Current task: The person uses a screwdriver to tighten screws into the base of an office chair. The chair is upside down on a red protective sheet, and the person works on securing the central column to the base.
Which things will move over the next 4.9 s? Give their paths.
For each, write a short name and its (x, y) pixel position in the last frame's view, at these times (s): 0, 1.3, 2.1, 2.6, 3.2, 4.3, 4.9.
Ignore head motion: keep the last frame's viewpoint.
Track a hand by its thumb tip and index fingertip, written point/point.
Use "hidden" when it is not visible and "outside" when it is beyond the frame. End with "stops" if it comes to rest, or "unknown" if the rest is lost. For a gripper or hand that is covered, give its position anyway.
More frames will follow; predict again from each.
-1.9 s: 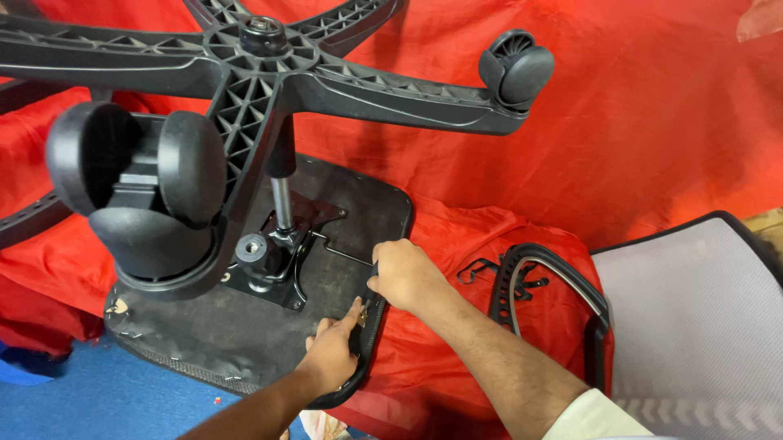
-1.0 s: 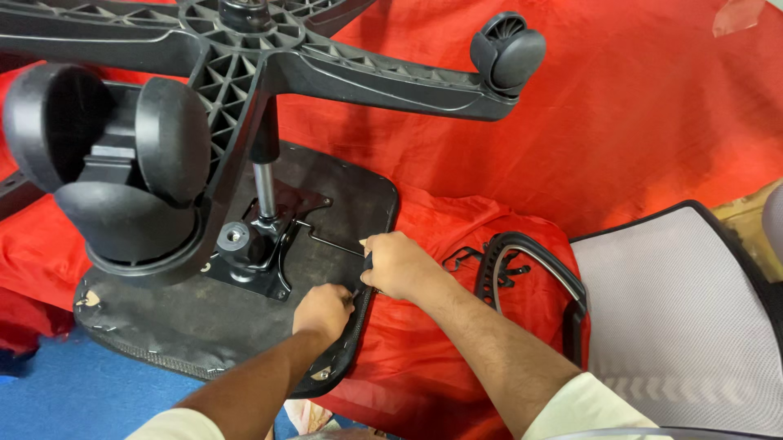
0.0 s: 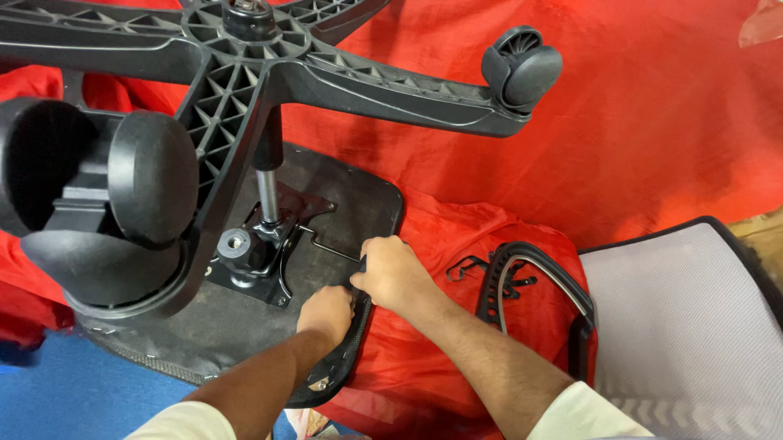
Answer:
black-handled screwdriver: (362, 266) (362, 266) (353, 266) (366, 268) (365, 270) (370, 264) (377, 274)
left hand: (349, 309)/(349, 310) (350, 304)/(350, 307) (350, 307)/(349, 310) (359, 302)/(356, 297) stops

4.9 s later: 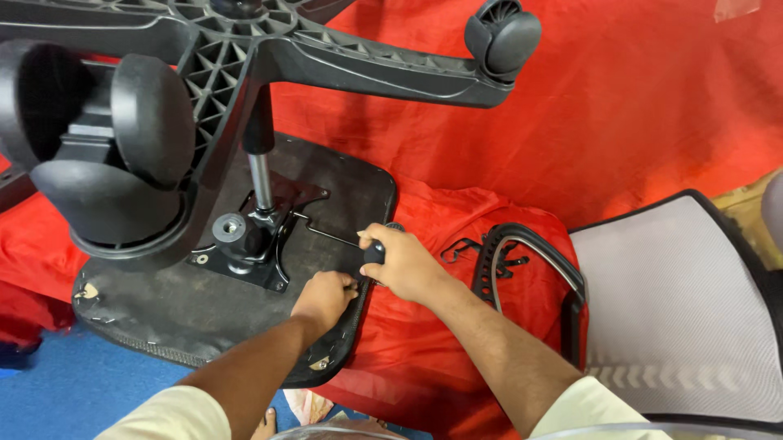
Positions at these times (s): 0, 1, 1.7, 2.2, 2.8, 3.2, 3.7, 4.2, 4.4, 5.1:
black-handled screwdriver: (373, 255) (362, 251) (373, 244) (368, 245) (360, 241) (379, 264) (470, 286) (454, 311) (437, 303) (385, 262)
small metal screw: (351, 286) (346, 291) (344, 288) (344, 288) (342, 287) (340, 289) (352, 282) (365, 277) hidden hidden
left hand: (354, 293)/(355, 286) (340, 299)/(348, 295) (341, 307)/(350, 289) (339, 309)/(349, 294) (336, 308)/(346, 292) (338, 304)/(347, 291) (350, 292)/(350, 291) (352, 290)/(348, 287) (352, 283)/(349, 281) (356, 283)/(350, 280)
right hand: (360, 269)/(364, 244) (354, 268)/(355, 244) (363, 252)/(366, 228) (359, 255)/(360, 239) (348, 251)/(361, 230) (380, 257)/(399, 239) (496, 249)/(491, 257) (425, 264)/(430, 270) (408, 276)/(405, 267) (386, 267)/(378, 252)

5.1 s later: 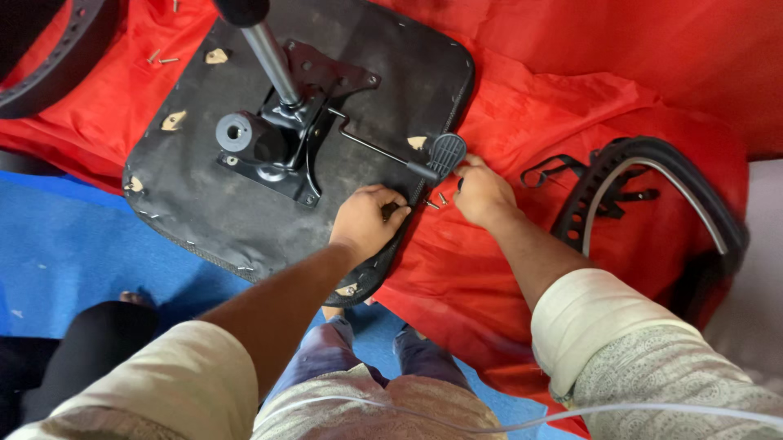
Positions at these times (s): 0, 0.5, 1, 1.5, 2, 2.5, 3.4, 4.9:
black-handled screwdriver: (461, 185) (483, 161) (508, 133) (488, 116) (524, 176) (533, 72) (480, 100) (458, 107)
small metal screw: hidden hidden hidden (459, 129) (440, 123) (441, 132) (451, 150) (457, 156)
left hand: (405, 212)/(400, 207) (399, 214)/(398, 209) (404, 185)/(409, 184) (469, 141)/(465, 128) (442, 134)/(437, 126) (439, 138)/(440, 135) (446, 157)/(453, 146) (450, 165)/(460, 155)
right hand: (460, 192)/(456, 170) (458, 172)/(459, 170) (498, 144)/(498, 137) (463, 126)/(475, 122) (497, 99)/(501, 75) (560, 28)/outside (481, 80)/(506, 38) (460, 98)/(461, 44)

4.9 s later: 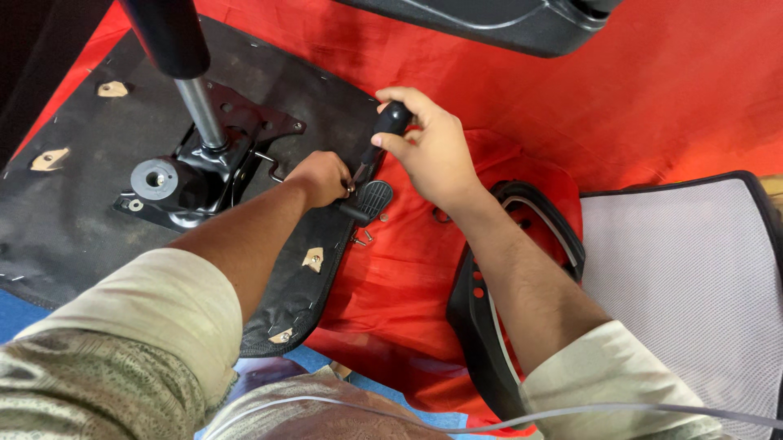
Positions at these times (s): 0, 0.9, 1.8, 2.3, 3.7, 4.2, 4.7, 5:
right hand: (377, 142)/(378, 98) (367, 155)/(377, 117) (379, 136)/(392, 101) (380, 142)/(391, 107) (372, 142)/(385, 109) (370, 138)/(387, 108) (373, 128)/(392, 109) (374, 128)/(389, 109)

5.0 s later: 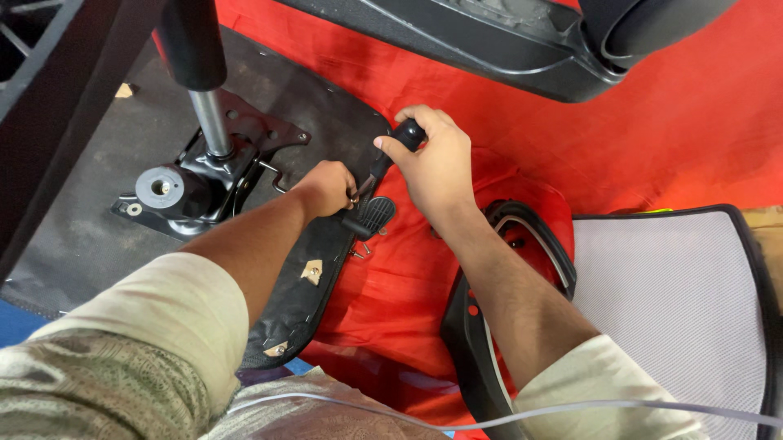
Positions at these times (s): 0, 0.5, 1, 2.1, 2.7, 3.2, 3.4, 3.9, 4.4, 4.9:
right hand: (381, 144)/(397, 126) (384, 141)/(405, 124) (387, 143)/(408, 127) (379, 149)/(387, 118) (363, 144)/(373, 102) (380, 143)/(382, 119) (384, 141)/(390, 127) (379, 146)/(393, 132) (381, 150)/(394, 130) (382, 145)/(391, 138)

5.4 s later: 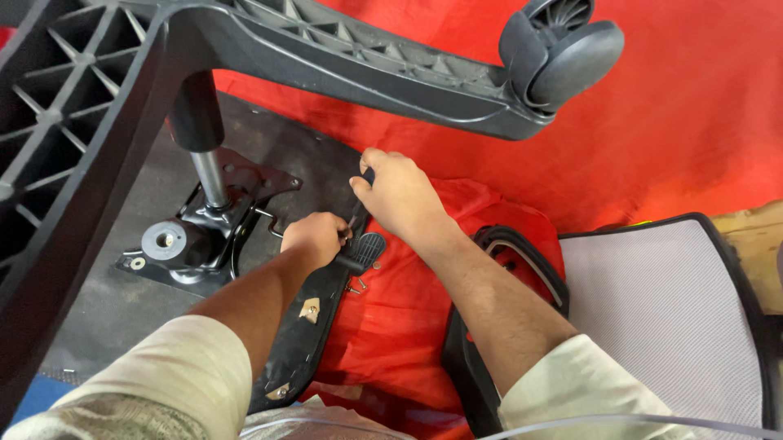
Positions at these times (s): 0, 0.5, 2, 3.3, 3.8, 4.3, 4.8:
right hand: (358, 185)/(370, 171) (362, 190)/(378, 176) (360, 188)/(372, 180) (359, 191)/(367, 160) (364, 192)/(369, 168) (362, 203)/(363, 169) (357, 198)/(361, 166)

